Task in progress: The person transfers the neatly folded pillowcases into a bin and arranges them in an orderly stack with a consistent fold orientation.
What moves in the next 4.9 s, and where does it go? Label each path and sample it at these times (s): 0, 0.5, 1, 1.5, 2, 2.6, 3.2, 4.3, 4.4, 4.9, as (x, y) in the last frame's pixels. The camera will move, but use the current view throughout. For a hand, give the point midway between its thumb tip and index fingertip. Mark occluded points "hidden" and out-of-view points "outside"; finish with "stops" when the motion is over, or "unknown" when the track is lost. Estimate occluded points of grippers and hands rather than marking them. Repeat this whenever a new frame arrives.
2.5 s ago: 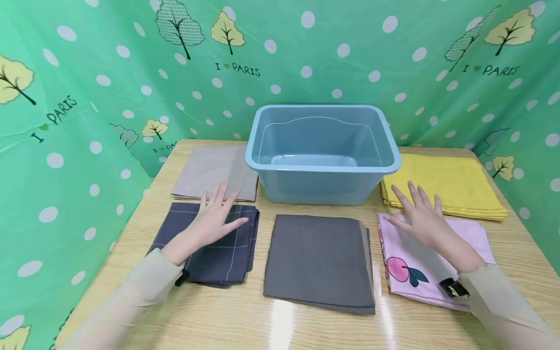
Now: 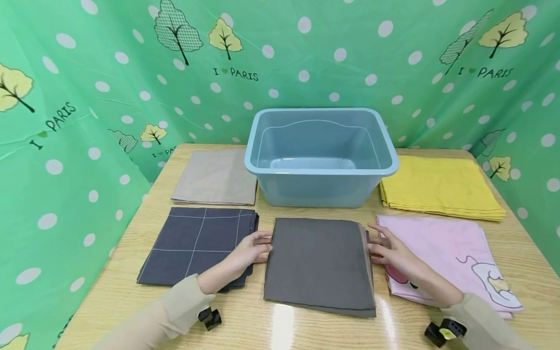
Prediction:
dark gray folded pillowcase: (320, 265) (320, 266) (320, 266) (319, 261) (318, 256) (319, 247) (320, 238) (322, 207) (322, 204) (324, 188)
left hand: (269, 241) (272, 244) (273, 244) (271, 239) (269, 233) (267, 227) (264, 221) (261, 189) (261, 186) (264, 169)
right hand: (368, 235) (361, 238) (356, 239) (357, 232) (359, 227) (362, 221) (366, 212) (373, 178) (373, 175) (372, 157)

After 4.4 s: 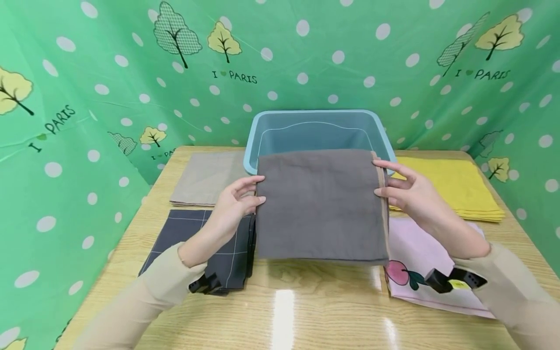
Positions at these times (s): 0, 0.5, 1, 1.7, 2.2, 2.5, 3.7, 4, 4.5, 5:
dark gray folded pillowcase: (321, 205) (324, 189) (324, 173) (321, 154) (321, 144) (322, 139) (321, 137) (320, 139) (320, 141) (318, 145)
left hand: (260, 188) (263, 171) (265, 153) (266, 133) (267, 123) (269, 117) (272, 117) (272, 120) (273, 125) (272, 130)
right hand: (372, 176) (371, 159) (370, 142) (366, 123) (364, 115) (363, 112) (360, 113) (357, 115) (356, 120) (355, 123)

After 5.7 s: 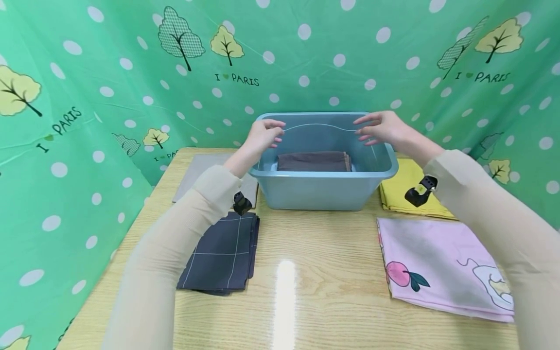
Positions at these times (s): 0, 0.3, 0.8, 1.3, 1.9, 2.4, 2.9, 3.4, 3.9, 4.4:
left hand: (280, 126) (281, 126) (295, 135) (313, 150) (340, 181) (355, 201) (364, 215) (371, 230) (376, 238) (381, 243)
right hand: (356, 125) (361, 126) (376, 136) (397, 155) (424, 182) (448, 200) (462, 216) (469, 230) (475, 237) (482, 237)

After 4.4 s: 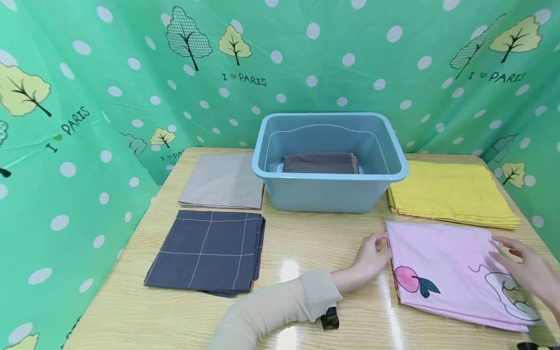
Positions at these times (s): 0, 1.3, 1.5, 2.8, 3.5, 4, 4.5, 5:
pink pillowcase with peach print: (450, 271) (450, 273) (449, 273) (440, 269) (427, 264) (415, 260) (399, 257) (382, 254)
left hand: (390, 246) (402, 257) (400, 258) (391, 252) (377, 247) (365, 243) (349, 239) (332, 237)
right hand: (495, 242) (492, 245) (490, 246) (479, 242) (467, 239) (457, 235) (442, 231) (424, 229)

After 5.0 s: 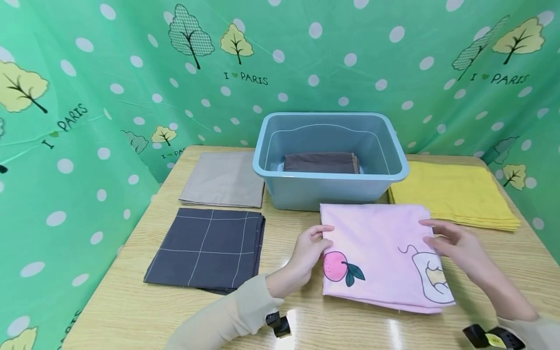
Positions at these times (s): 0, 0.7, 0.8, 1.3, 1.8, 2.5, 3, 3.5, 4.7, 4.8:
pink pillowcase with peach print: (382, 255) (360, 253) (358, 253) (350, 252) (346, 247) (341, 237) (341, 225) (339, 210) (336, 179) (336, 176)
left hand: (332, 237) (309, 235) (307, 235) (298, 232) (293, 230) (285, 225) (282, 211) (282, 194) (280, 163) (280, 161)
right hand: (424, 230) (404, 230) (402, 230) (398, 229) (397, 227) (396, 218) (394, 203) (391, 185) (384, 151) (383, 148)

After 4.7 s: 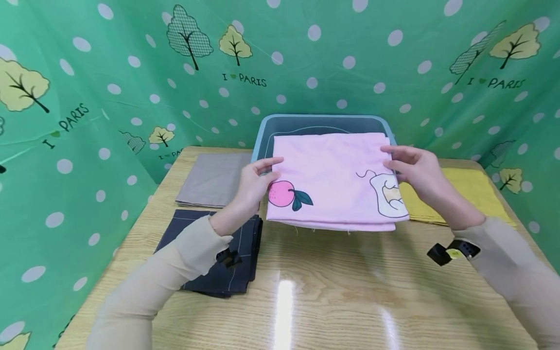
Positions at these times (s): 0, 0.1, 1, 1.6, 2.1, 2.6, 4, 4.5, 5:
pink pillowcase with peach print: (334, 181) (334, 178) (332, 158) (329, 146) (328, 142) (326, 142) (319, 165) stops
left hand: (278, 165) (278, 163) (279, 143) (279, 132) (278, 128) (276, 129) (282, 134) (279, 137) (272, 142)
right hand: (381, 153) (381, 151) (375, 136) (372, 126) (369, 122) (367, 123) (352, 136) (347, 142) (342, 152)

